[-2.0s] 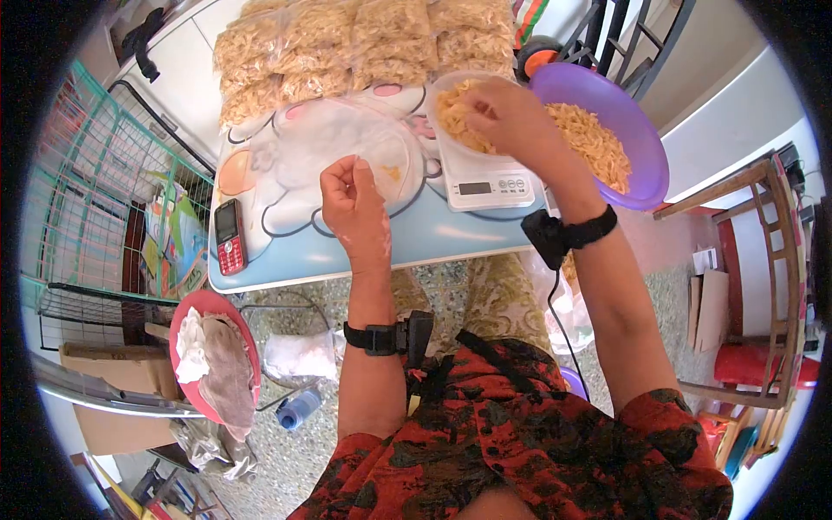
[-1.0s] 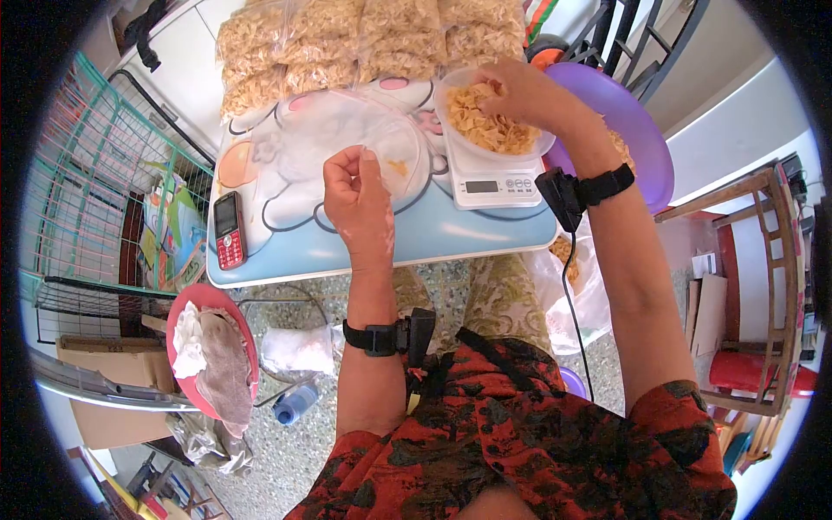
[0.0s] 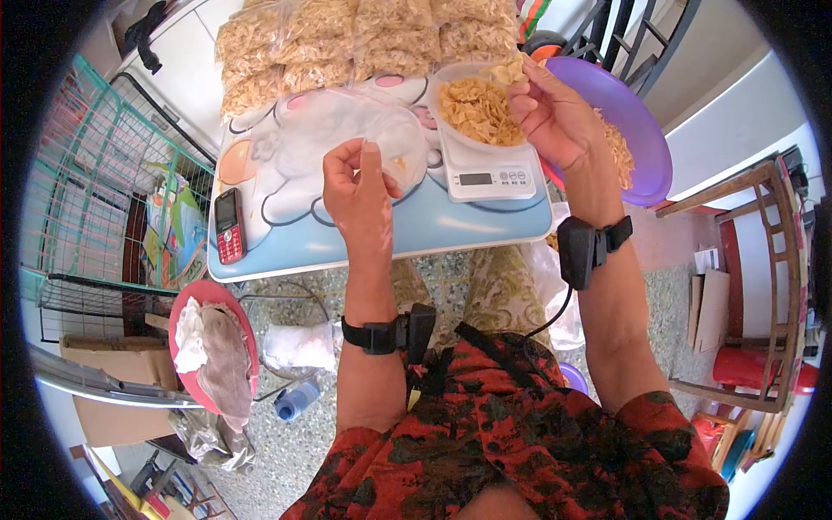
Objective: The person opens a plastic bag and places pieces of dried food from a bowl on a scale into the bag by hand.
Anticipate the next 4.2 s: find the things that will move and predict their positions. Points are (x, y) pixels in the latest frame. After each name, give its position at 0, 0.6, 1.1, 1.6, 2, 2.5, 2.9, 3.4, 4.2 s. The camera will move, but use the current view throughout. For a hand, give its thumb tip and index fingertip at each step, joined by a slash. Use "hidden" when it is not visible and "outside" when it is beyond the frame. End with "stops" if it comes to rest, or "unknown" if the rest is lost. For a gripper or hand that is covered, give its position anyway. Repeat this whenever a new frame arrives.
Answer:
clear plastic zip bag: (391, 152) (379, 166) (367, 175) (333, 171) (359, 159) (378, 144) stops
yellow dried food piece: (508, 70) (382, 143) (366, 166) (336, 167) hidden hidden hidden hidden hidden
left hand: (371, 142)/(365, 144) (357, 143)/(357, 147) (334, 147)/(341, 153) (301, 143)/(304, 145) (323, 140)/(326, 143) (356, 142)/(354, 139) (363, 142)/(361, 140) stops
right hand: (532, 58)/(528, 66) (387, 145)/(395, 141) (384, 161)/(380, 144) (366, 174)/(348, 162) (417, 178)/(400, 160) (552, 114)/(556, 96) (499, 96)/(493, 74) (478, 95)/(469, 89) (519, 81)/(515, 83)

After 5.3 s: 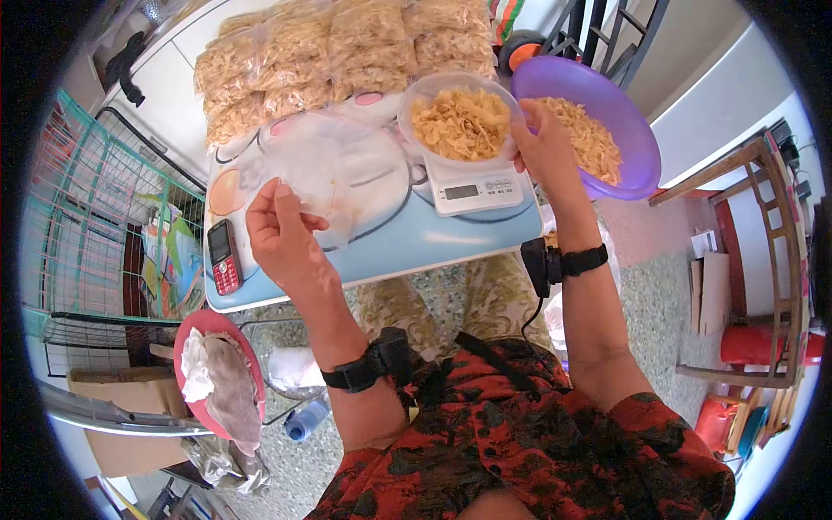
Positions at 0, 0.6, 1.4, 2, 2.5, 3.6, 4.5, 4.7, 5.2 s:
clear plastic zip bag: (321, 192) (278, 203) (304, 201) (309, 207) (310, 210) (304, 234) (306, 245) (309, 234) (299, 221)
clear plastic bowl of dried food: (462, 122) (367, 149) (355, 159) stops
yellow dried food piece: hidden hidden hidden (395, 97) (403, 107) (298, 223) hidden hidden (305, 233)
left hand: (280, 186)/(280, 183) (243, 211)/(242, 208) (293, 201)/(294, 199) (300, 207)/(298, 204) (298, 213)/(297, 208) (273, 218)/(281, 216) (274, 214)/(283, 217) (280, 213)/(287, 214) (268, 219)/(278, 224)
right hand: (515, 121)/(516, 108) (417, 136)/(419, 109) (379, 149)/(381, 126) (386, 121)/(393, 122) (387, 118)/(384, 114) (316, 225)/(319, 211) (320, 262)/(322, 251) (324, 259)/(330, 246) (365, 160)/(365, 141)

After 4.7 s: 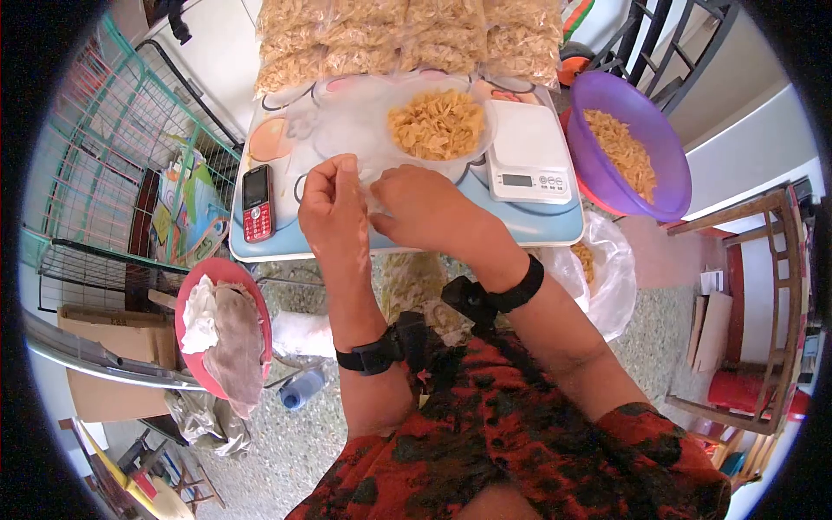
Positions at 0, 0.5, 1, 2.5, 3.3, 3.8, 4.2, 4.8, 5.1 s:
clear plastic zip bag: (370, 188) (365, 173) (371, 154) (380, 157) (373, 176) (354, 162) (316, 166) (346, 154) (355, 151)
yellow dried food piece: hidden (369, 186) (370, 173) (377, 171) hidden hidden hidden hidden hidden
yellow dried food piece: hidden hidden hidden (437, 97) (368, 162) (357, 171) (328, 175) hidden hidden
left hand: (348, 160)/(351, 164) (333, 163)/(340, 171) (343, 158)/(348, 167) (356, 157)/(360, 165) (347, 154)/(353, 161) (319, 161)/(329, 163) (271, 176)/(286, 175) (323, 157)/(329, 156) (331, 156)/(336, 155)
right hand: (381, 217)/(387, 206) (448, 125)/(448, 108) (453, 109)/(452, 96) (454, 97)/(446, 98) (377, 165)/(376, 152) (401, 149)/(385, 141) (426, 138)/(410, 126) (448, 125)/(448, 107) (418, 139)/(412, 120)

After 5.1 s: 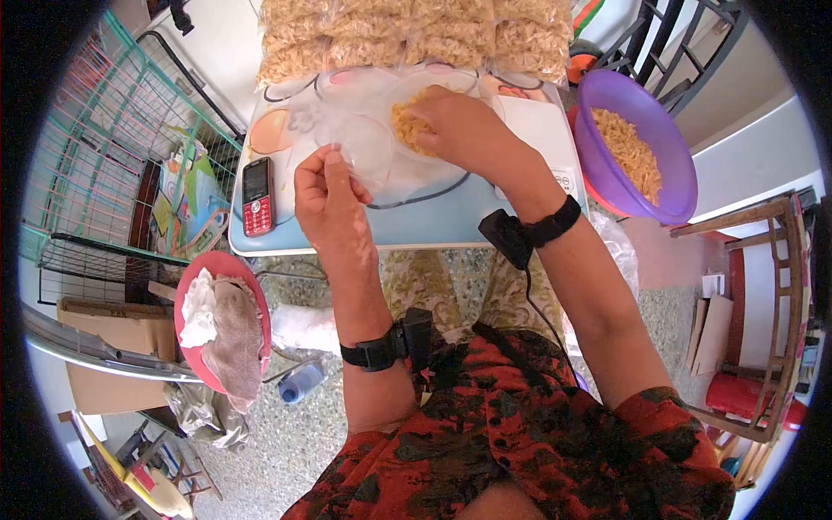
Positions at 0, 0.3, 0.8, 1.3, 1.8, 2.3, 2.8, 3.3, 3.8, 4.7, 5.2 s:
clear plastic zip bag: (358, 146) (358, 145) (363, 145) (367, 146) (370, 147) (371, 149) (376, 149) (379, 148) (371, 163) (355, 170) (370, 151)
yellow dried food piece: hidden hidden hidden hidden hidden (461, 98) (475, 77) (485, 70) (374, 135) hidden hidden
right hand: (423, 134)/(417, 115) (415, 135)/(411, 121) (464, 97)/(467, 92) (487, 119)/(470, 90) (475, 118)/(458, 96) (470, 104)/(472, 96) (490, 84)/(482, 83) (502, 79)/(493, 76) (381, 147)/(384, 143) (372, 178)/(361, 173) (457, 97)/(460, 87)

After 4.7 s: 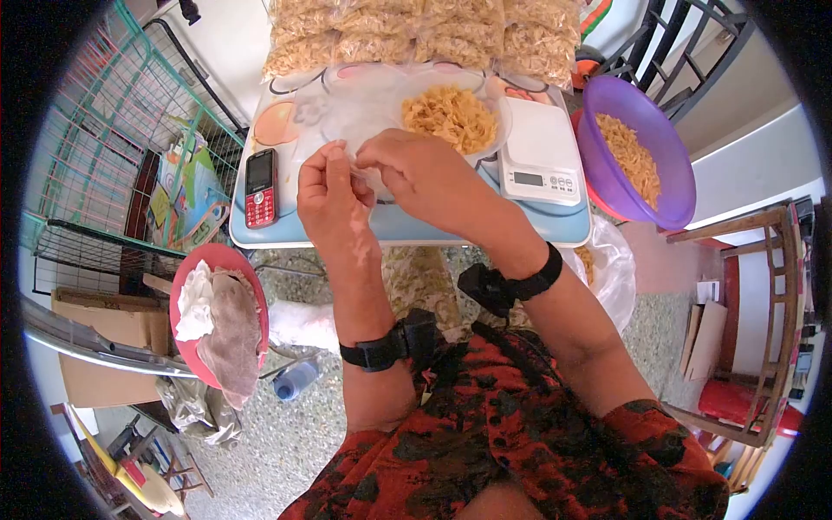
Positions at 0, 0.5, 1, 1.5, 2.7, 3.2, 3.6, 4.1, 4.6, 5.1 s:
clear plastic zip bag: (367, 162) (381, 143) (378, 141) (379, 140) (388, 143) stops
left hand: (336, 148)/(344, 148) (350, 142)/(358, 143) (348, 143)/(354, 141) (350, 141)/(356, 141) (357, 140)/(362, 142) (362, 142)/(368, 144) stops
right hand: (383, 170)/(372, 165) (468, 95)/(471, 86) (440, 102)/(448, 89) (469, 89)/(480, 87) (447, 108)/(465, 101) (480, 92)/(479, 86) (485, 84)/(485, 74) (479, 84)/(478, 85) (485, 83)/(483, 81) (484, 94)/(487, 85)

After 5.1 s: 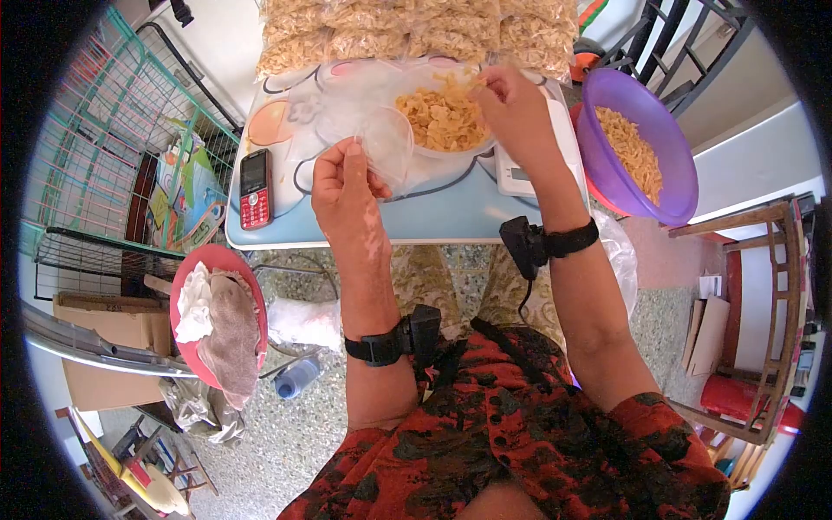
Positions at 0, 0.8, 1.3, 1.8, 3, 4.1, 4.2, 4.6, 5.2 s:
clear plastic zip bag: (382, 143) (383, 144) (384, 141) (384, 155) (365, 160) (358, 143) stops
yellow dried food piece: hidden (445, 105) (477, 62) (375, 120) (364, 162) stops
left hand: (354, 142)/(359, 145) (356, 141)/(360, 142) (358, 140)/(362, 140) (354, 141)/(358, 143) (339, 146)/(349, 149) (325, 149)/(332, 148) (325, 149)/(332, 149) stops
right hand: (479, 89)/(482, 79) (461, 114)/(464, 97) (499, 69)/(493, 67) (392, 127)/(393, 119) (388, 176)/(381, 177) (428, 116)/(427, 90) (424, 118)/(425, 92) (435, 105)/(432, 97) (469, 87)/(470, 75)

